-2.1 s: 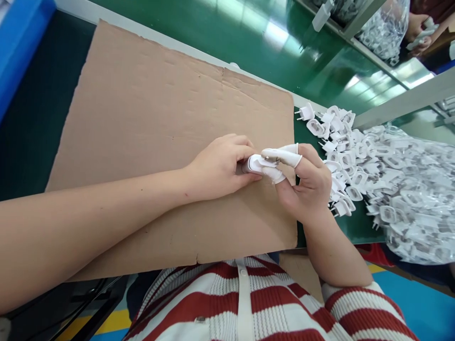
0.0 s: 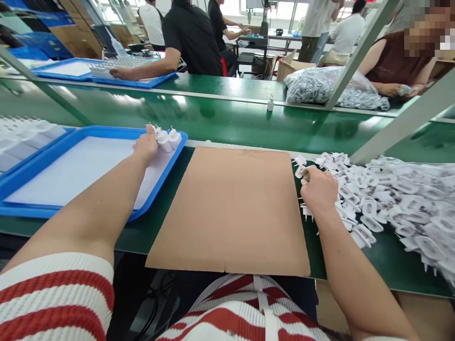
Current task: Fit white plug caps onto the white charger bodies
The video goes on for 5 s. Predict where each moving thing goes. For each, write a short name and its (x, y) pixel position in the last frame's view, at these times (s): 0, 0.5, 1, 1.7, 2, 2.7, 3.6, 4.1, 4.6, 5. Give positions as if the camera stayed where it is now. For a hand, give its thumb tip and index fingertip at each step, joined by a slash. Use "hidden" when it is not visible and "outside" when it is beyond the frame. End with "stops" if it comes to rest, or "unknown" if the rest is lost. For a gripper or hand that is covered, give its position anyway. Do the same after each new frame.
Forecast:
white plug cap: hidden hidden hidden hidden hidden hidden (283, 143) (283, 143) (283, 143) (253, 138)
white plug cap: hidden hidden hidden hidden hidden hidden (301, 182) (306, 181) (305, 182) (310, 178)
handful of white plug caps: hidden hidden (335, 210) (315, 202) (319, 205) (296, 190) (288, 200) stops
right hand: (310, 183)/(305, 175) (293, 185)/(298, 176) (296, 186)/(294, 178) (309, 211)/(321, 193) (313, 222)/(337, 215) (305, 197)/(305, 186) (303, 182)/(301, 178) (310, 180)/(306, 174) (302, 187)/(309, 168) (316, 181)/(313, 171)

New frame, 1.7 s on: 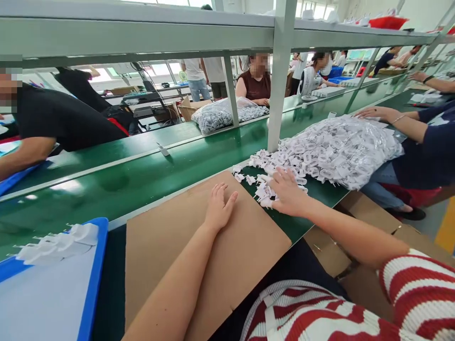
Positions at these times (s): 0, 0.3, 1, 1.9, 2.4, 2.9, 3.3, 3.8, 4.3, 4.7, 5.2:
white plug cap: hidden hidden hidden (214, 167) (214, 167) (214, 167) (190, 176) (232, 208) (222, 218) stops
white plug cap: hidden hidden hidden (246, 187) (247, 183) (247, 185) (247, 180) (243, 196) (235, 206) (236, 208) (236, 215)
handful of white plug caps: (266, 192) (272, 192) (250, 193) (244, 205) (244, 205) (244, 205) (244, 205) (244, 205) (244, 205) hidden hidden
left hand: (235, 194)/(230, 186) (236, 193)/(233, 187) (242, 201)/(238, 193) (240, 196)/(236, 186) (230, 191)/(231, 186) (220, 190)/(218, 184) (196, 176)/(188, 171) (236, 210)/(233, 196) (235, 213)/(230, 201) (237, 217)/(228, 201) (231, 210)/(224, 206)
right hand: (265, 202)/(264, 183) (275, 207)/(285, 191) (258, 194)/(253, 186) (245, 184)/(244, 182) (247, 181)/(244, 178) (246, 188)/(243, 173) (251, 179)/(247, 173) (246, 198)/(241, 179) (241, 209)/(233, 197) (240, 216)/(234, 198) (241, 224)/(231, 197)

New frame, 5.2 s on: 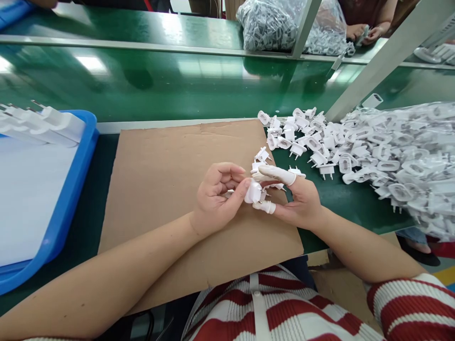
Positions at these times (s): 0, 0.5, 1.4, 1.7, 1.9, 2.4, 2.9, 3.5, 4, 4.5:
white plug cap: (253, 191) (254, 184) (254, 187) (254, 190) (256, 187) (256, 190) (252, 190) (244, 191) stops
left hand: (250, 184)/(243, 174) (252, 192)/(247, 168) (253, 198)/(254, 172) (258, 193)/(260, 182) (250, 185)/(258, 177) (249, 193)/(262, 178) (262, 198)/(263, 179) (223, 160)/(226, 145) (264, 147)/(254, 127) (291, 117)/(286, 123)
right hand: (256, 209)/(260, 168) (262, 203)/(273, 158) (266, 202)/(282, 165) (268, 203)/(283, 170) (267, 203)/(284, 160) (269, 201)/(291, 162) (267, 201)/(284, 166) (279, 173)/(276, 166) (305, 167)/(296, 163) (295, 180)/(289, 169)

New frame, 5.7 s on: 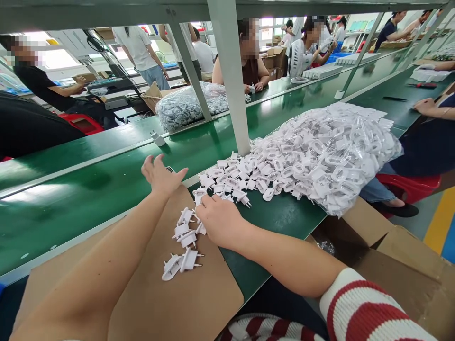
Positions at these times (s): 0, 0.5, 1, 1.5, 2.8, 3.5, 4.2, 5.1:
white charger body: hidden (154, 182) (121, 336) (115, 304) (99, 328) (105, 322) (97, 328) outside
white plug cap: hidden (200, 216) (205, 214) (169, 264) (138, 293) (139, 293) (144, 287) (119, 308)
right hand: (211, 223)/(204, 218) (212, 222)/(203, 223) (211, 217)/(207, 221) (173, 268)/(165, 254) (146, 284)/(135, 283) (152, 281)/(134, 287) (153, 277)/(145, 282) (137, 305)/(100, 307)

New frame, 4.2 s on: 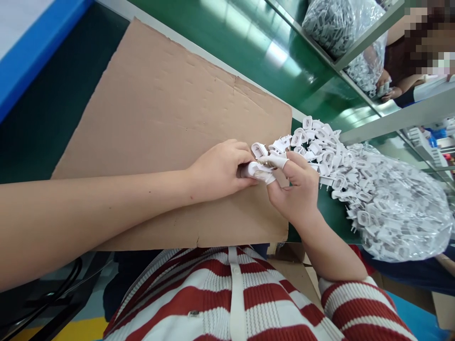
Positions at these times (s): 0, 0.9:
white charger body: (245, 170) (262, 178)
white plug cap: (255, 170) (270, 176)
left hand: (261, 179)/(257, 175) (259, 174)/(282, 169)
right hand: (268, 171)/(263, 167) (262, 182)/(277, 164)

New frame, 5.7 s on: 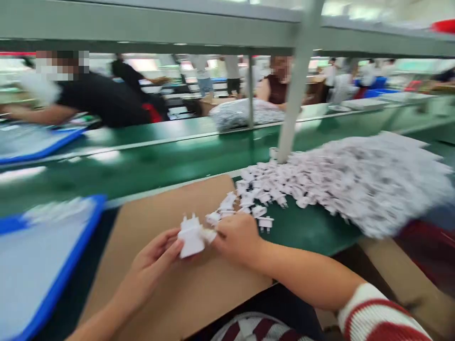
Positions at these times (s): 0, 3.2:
right hand: (207, 234)/(223, 241) (214, 216)/(213, 214)

